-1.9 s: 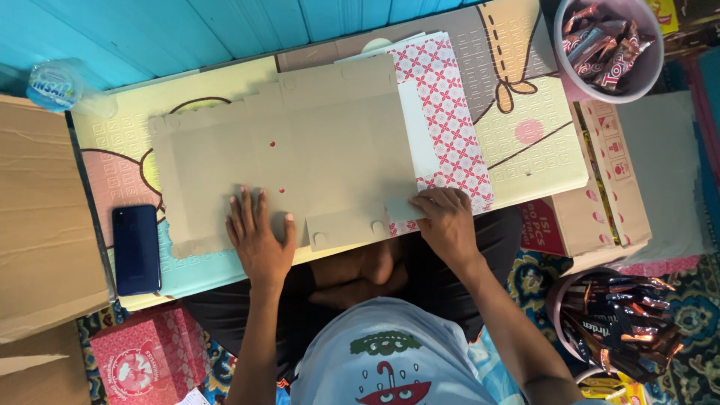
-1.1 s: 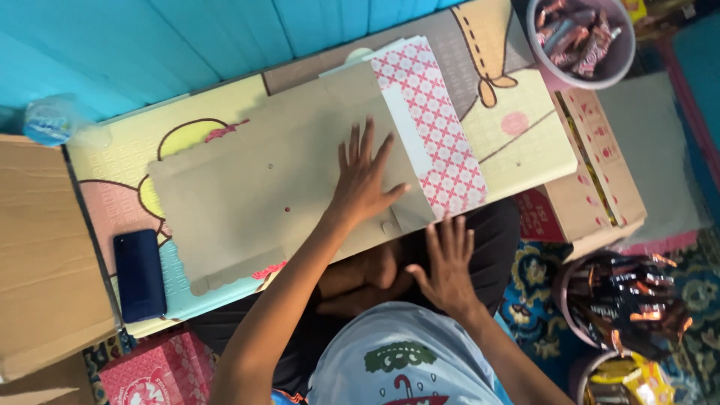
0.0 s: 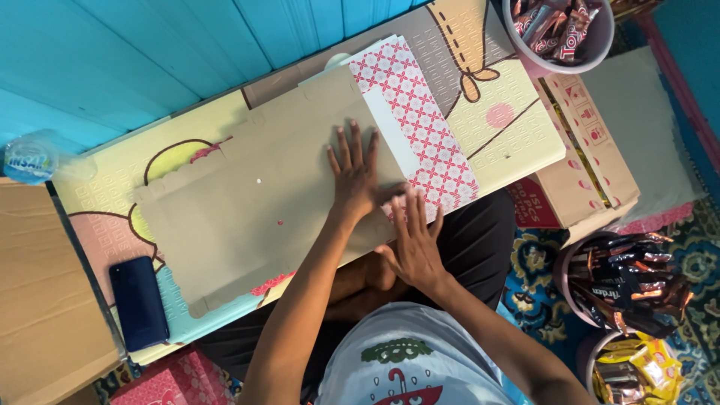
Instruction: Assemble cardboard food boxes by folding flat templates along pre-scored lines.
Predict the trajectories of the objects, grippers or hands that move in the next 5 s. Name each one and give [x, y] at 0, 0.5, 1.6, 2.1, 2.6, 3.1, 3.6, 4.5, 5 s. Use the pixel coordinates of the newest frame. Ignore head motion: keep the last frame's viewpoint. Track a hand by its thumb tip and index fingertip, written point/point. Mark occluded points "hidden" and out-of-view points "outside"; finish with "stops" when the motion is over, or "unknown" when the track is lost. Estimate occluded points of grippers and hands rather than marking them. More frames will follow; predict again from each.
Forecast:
right hand: [375, 251]/[394, 202] [377, 259]/[396, 212] [394, 283]/[400, 259] [367, 263]/[388, 238] [362, 293]/[383, 281] [368, 281]/[386, 273] [403, 289]/[414, 250] [384, 269]/[403, 225] [391, 275]/[408, 233]

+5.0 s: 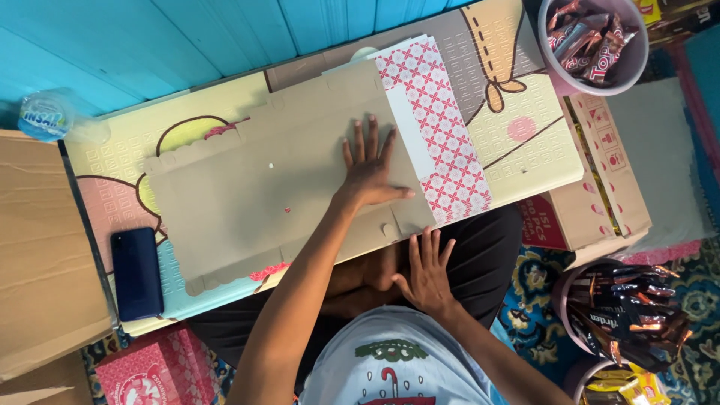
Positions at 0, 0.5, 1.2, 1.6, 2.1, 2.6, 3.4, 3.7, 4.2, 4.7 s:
left hand: [414, 197]/[393, 128] [412, 196]/[393, 128] [409, 197]/[392, 127] [404, 197]/[392, 128] [403, 197]/[392, 128] [402, 198]/[392, 127] [400, 198]/[391, 128] [398, 202]/[392, 128] stops
right hand: [390, 275]/[413, 235] [381, 251]/[401, 203] [386, 262]/[406, 219] [382, 250]/[403, 204] [381, 252]/[403, 206] [383, 260]/[405, 217] [381, 253]/[401, 207] [386, 266]/[407, 225] [387, 271]/[409, 232] [386, 258]/[406, 216]

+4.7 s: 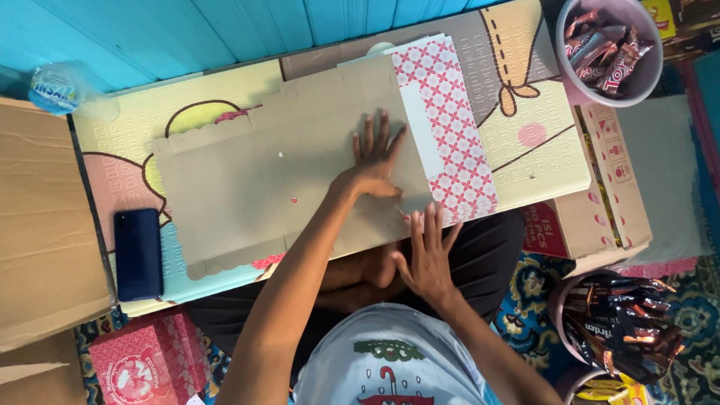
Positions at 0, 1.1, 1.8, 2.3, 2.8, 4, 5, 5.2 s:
left hand: [402, 199]/[404, 127] [396, 196]/[401, 130] [397, 201]/[405, 128] [397, 200]/[405, 127] [393, 197]/[404, 128] [400, 222]/[402, 201] [401, 216]/[396, 215] [401, 211]/[395, 211]
right hand: [390, 254]/[413, 214] [380, 239]/[402, 195] [388, 266]/[410, 227] [387, 261]/[408, 222] [382, 233]/[398, 190] [443, 208]/[434, 199] [432, 199]/[428, 195] [430, 196]/[429, 193]

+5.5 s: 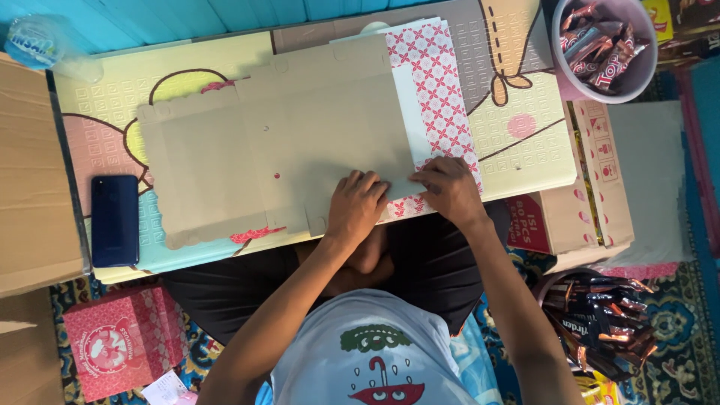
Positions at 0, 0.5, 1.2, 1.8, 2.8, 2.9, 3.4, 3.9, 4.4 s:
left hand: [384, 197]/[384, 188] [390, 183]/[378, 185] [391, 180]/[378, 185] [389, 181]/[376, 179] [372, 195]/[375, 171] [372, 195]/[374, 172] [372, 195]/[375, 171] [372, 194]/[376, 171] [383, 165]/[373, 165]
right hand: [418, 185]/[414, 178] [408, 173]/[420, 172] [409, 172]/[421, 173] [408, 173]/[417, 172] [408, 176]/[416, 172] [407, 174]/[415, 170] [409, 176]/[413, 173] [392, 176]/[411, 172] [384, 174]/[409, 166]

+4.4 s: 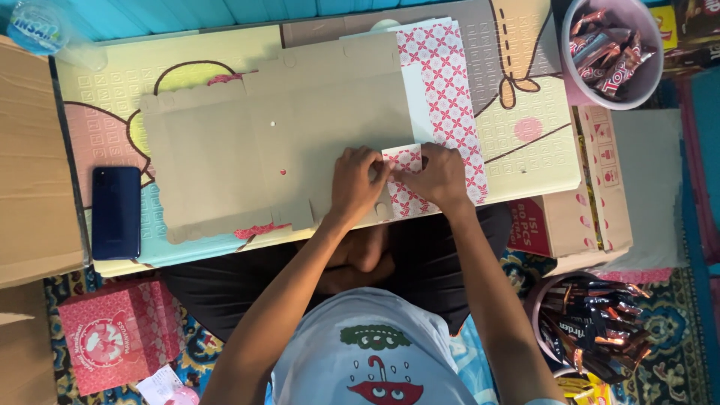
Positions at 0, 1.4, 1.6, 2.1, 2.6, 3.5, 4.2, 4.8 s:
right hand: [392, 174]/[417, 167] [400, 182]/[423, 154] [404, 181]/[425, 155] [410, 177]/[424, 153] [394, 180]/[421, 151] [393, 178]/[423, 154] [415, 177]/[423, 154] [392, 189]/[421, 148]

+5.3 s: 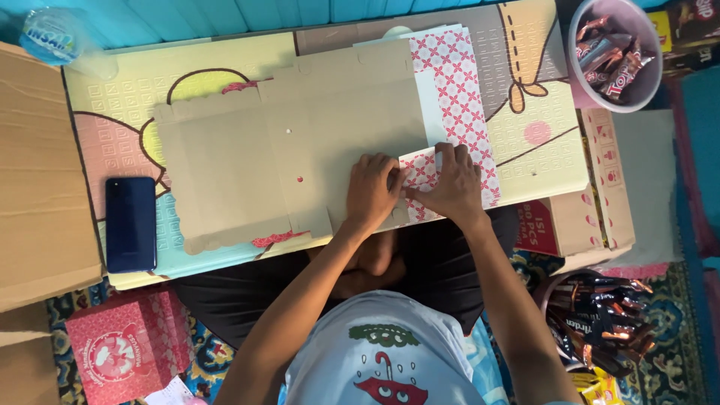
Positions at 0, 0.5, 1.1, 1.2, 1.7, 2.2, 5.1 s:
right hand: [403, 194]/[436, 152] [418, 187]/[437, 152] [439, 183]/[437, 156] [426, 186]/[435, 152] [406, 190]/[438, 150] [415, 187]/[437, 150] unknown

